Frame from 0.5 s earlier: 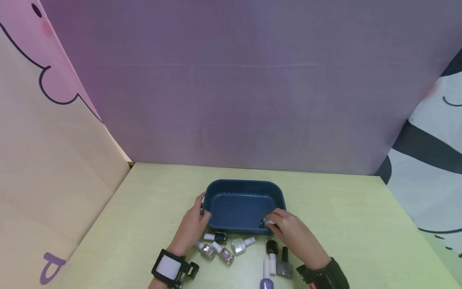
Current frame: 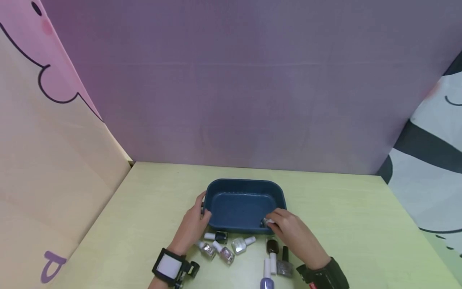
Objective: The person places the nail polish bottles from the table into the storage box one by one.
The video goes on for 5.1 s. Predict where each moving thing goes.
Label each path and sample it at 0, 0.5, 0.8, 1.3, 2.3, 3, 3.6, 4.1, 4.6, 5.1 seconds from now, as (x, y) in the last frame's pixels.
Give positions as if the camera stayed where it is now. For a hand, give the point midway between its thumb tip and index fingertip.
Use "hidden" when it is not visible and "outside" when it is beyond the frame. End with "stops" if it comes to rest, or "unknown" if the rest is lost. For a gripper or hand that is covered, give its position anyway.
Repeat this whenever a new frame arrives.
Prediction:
right hand: (268, 223) (267, 223) (268, 223) (268, 224) (268, 222) (268, 222) (263, 226) (260, 230) (256, 235) (255, 239)

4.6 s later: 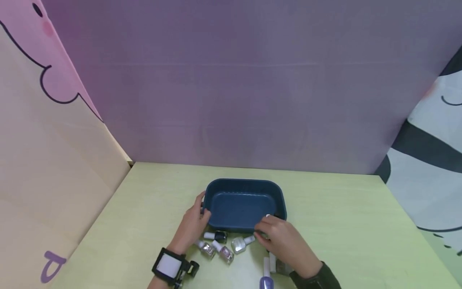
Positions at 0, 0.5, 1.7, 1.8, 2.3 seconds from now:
right hand: (256, 234) (254, 238) (252, 248) stops

